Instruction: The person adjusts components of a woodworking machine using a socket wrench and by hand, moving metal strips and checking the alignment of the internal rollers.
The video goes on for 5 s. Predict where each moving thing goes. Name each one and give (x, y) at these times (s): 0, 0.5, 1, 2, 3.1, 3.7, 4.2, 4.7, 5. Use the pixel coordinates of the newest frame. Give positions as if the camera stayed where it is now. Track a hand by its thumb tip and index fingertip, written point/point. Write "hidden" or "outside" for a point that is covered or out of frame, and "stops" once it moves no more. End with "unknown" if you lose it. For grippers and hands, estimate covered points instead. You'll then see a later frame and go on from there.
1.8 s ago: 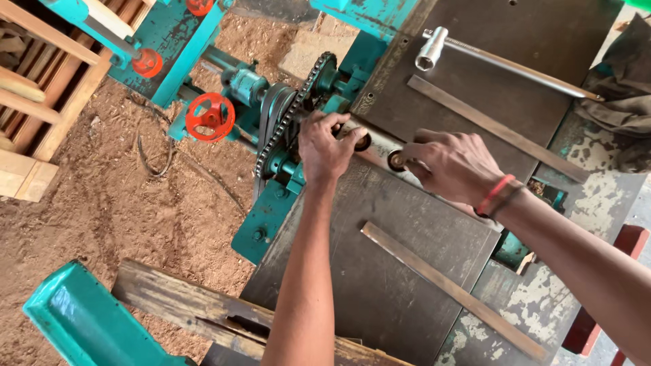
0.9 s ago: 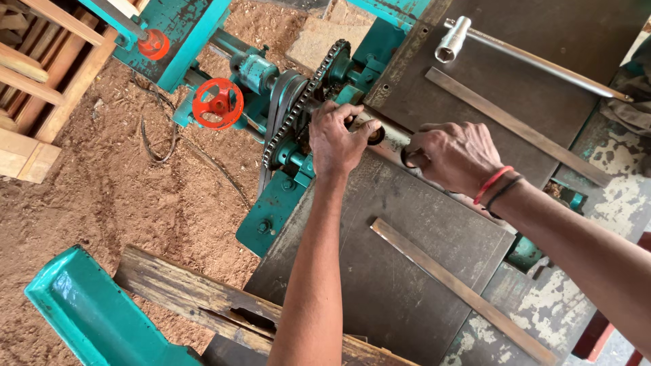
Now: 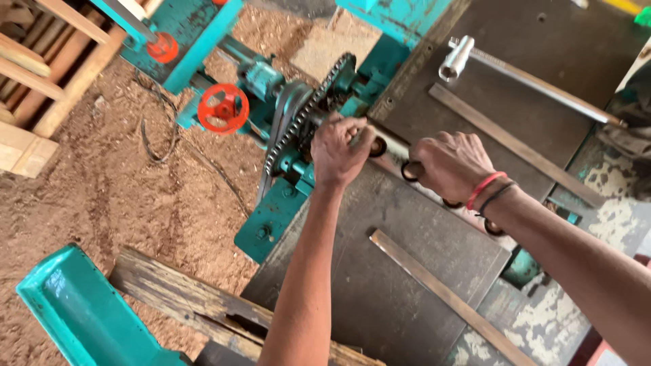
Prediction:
long chrome socket wrench: (525, 78) (525, 78) (525, 78) (525, 78) (525, 78) (502, 47) (503, 72) (411, 85) (444, 78)
left hand: (371, 132)/(365, 124) (351, 126)/(364, 127) (351, 127)/(364, 126) (372, 134)/(366, 124) (485, 209)/(421, 182) (491, 199)/(444, 185) (470, 170)/(416, 168) (440, 151)/(418, 148) (439, 157)/(420, 150)
right hand: (419, 168)/(419, 165) (387, 155)/(386, 148) (386, 149)/(391, 148) (417, 171)/(420, 161) (608, 161)/(599, 150) (511, 57)/(512, 46) (470, 113)/(439, 109) (426, 122)/(404, 123) (439, 87)/(434, 67)

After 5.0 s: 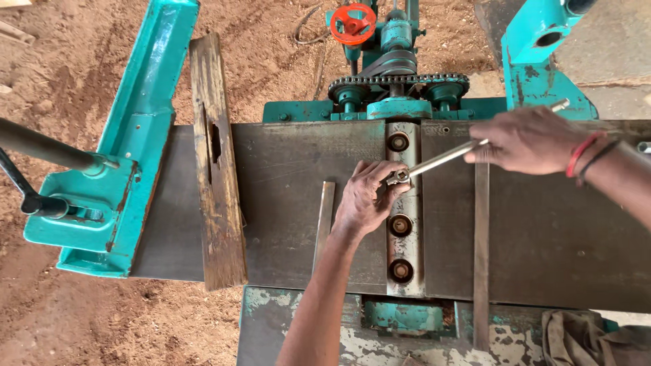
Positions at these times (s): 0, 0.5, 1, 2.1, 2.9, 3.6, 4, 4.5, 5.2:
long chrome socket wrench: (471, 145) (482, 155) (478, 157) (463, 165) (453, 183) (503, 183) (495, 144) (459, 89) (469, 112)
left hand: (408, 187)/(403, 167) (407, 187)/(405, 168) (412, 180)/(403, 175) (505, 162)/(498, 142) (512, 169)/(506, 161) (407, 196)/(407, 176) (399, 164)/(396, 157) (394, 144)/(387, 135) (395, 153)/(390, 141)
right hand: (470, 156)/(488, 147) (476, 174)/(498, 154) (506, 155)/(536, 154) (592, 97)/(590, 129) (602, 132)/(594, 156) (580, 179)/(585, 170) (576, 123)/(581, 120) (537, 21)/(523, 29) (585, 59)/(570, 69)

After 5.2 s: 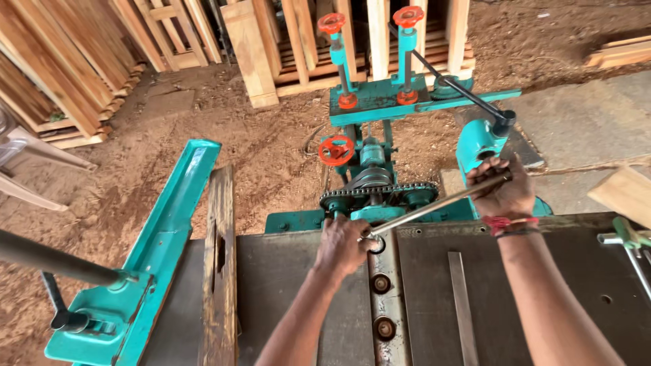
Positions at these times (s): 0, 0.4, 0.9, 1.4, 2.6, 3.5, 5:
long chrome socket wrench: (432, 206) (449, 253) (452, 252) (418, 274) (417, 276) (421, 278) (346, 314)
left hand: (375, 245)/(369, 234) (372, 243)/(371, 227) (373, 246)/(372, 229) (432, 316)/(444, 285) (441, 340)/(456, 313) (442, 330)/(463, 318) (326, 259)/(338, 254)
right hand: (519, 158)/(507, 168) (544, 241)/(544, 268) (560, 241)/(540, 283) (531, 305)/(510, 338) (536, 348)/(505, 365) outside outside

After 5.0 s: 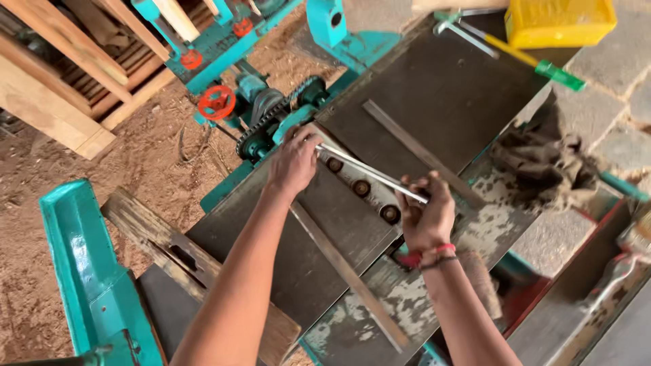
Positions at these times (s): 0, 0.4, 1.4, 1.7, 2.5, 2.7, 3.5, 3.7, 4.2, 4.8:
long chrome socket wrench: (368, 170) (359, 170) (373, 106) (352, 121) (375, 128) (377, 129) (370, 146) (373, 150) (381, 141) (405, 130)
left hand: (314, 155)/(320, 141) (306, 152)/(309, 150) (332, 160)/(319, 165) (359, 183)/(348, 193) (367, 197)/(356, 191) (366, 196)/(354, 190) (395, 115)/(383, 108) (396, 119)/(384, 114) (414, 118)/(402, 107) (373, 196)/(362, 189)
right hand: (435, 176)/(428, 188) (405, 191)/(404, 201) (414, 64)/(420, 67) (353, 57)/(353, 68) (381, 55)/(395, 61) (393, 58)/(409, 66) (397, 63)/(407, 71) (400, 69)/(410, 76) (428, 61)/(432, 69) (424, 92)/(420, 85)

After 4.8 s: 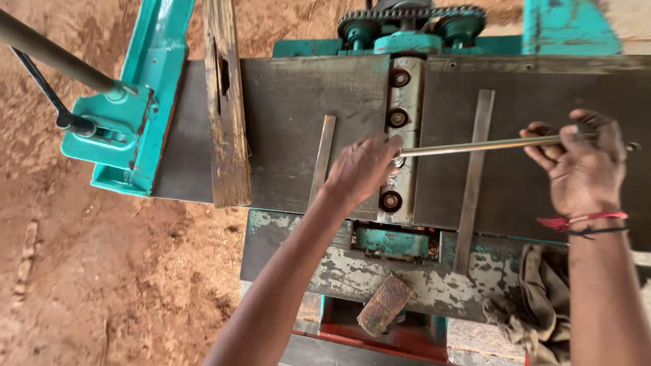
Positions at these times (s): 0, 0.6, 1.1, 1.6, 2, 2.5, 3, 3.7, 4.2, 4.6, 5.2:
long chrome socket wrench: (493, 144) (497, 147) (468, 152) (489, 205) (503, 242) (433, 240) (432, 235) (428, 253) (443, 241) (477, 244) (511, 193)
left hand: (395, 166)/(393, 150) (408, 181)/(395, 171) (405, 212)/(390, 207) (396, 220)/(398, 210) (396, 228)/(400, 221) (475, 261)/(486, 249) (474, 272)/(490, 256) (453, 302)/(474, 278) (381, 241)/(372, 215) (349, 229)/(326, 211) (419, 203)/(420, 194)
right hand: (567, 129)/(573, 118) (584, 110)/(579, 111) (538, 81)/(527, 83) (612, 151)/(619, 188) (636, 231)/(627, 280) (580, 259)/(559, 287) (583, 285)/(557, 298) (545, 312)/(531, 311) (460, 270)/(465, 262) (464, 245)/(467, 239) (493, 200)/(496, 193)

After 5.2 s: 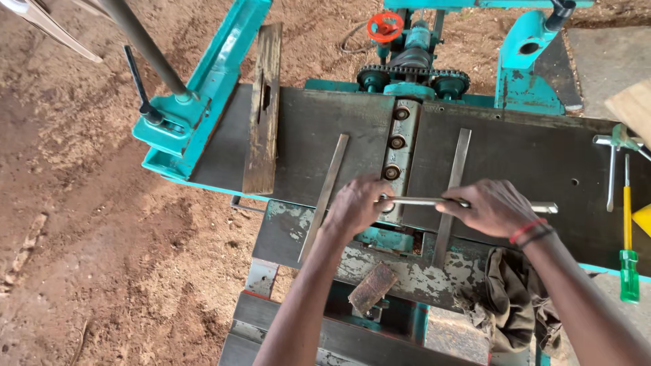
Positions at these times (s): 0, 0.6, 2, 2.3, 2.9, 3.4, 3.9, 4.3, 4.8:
long chrome socket wrench: (458, 203) (465, 182) (436, 174) (426, 163) (438, 170) (467, 158) (468, 115) (467, 111) (473, 149)
left hand: (390, 205)/(392, 199) (383, 192)/(383, 186) (438, 196)/(443, 169) (473, 185)/(464, 157) (461, 184)/(461, 159) (393, 174)/(396, 165) (398, 131)/(400, 117) (396, 134)/(399, 123) (397, 145)/(403, 134)
right hand: (446, 209)/(451, 206) (481, 190)/(504, 186) (468, 180)/(488, 183) (477, 171)/(479, 167) (479, 178)/(491, 171) (485, 163)/(515, 165) (495, 129)/(516, 126) (495, 119)/(511, 116) (495, 147)/(524, 160)

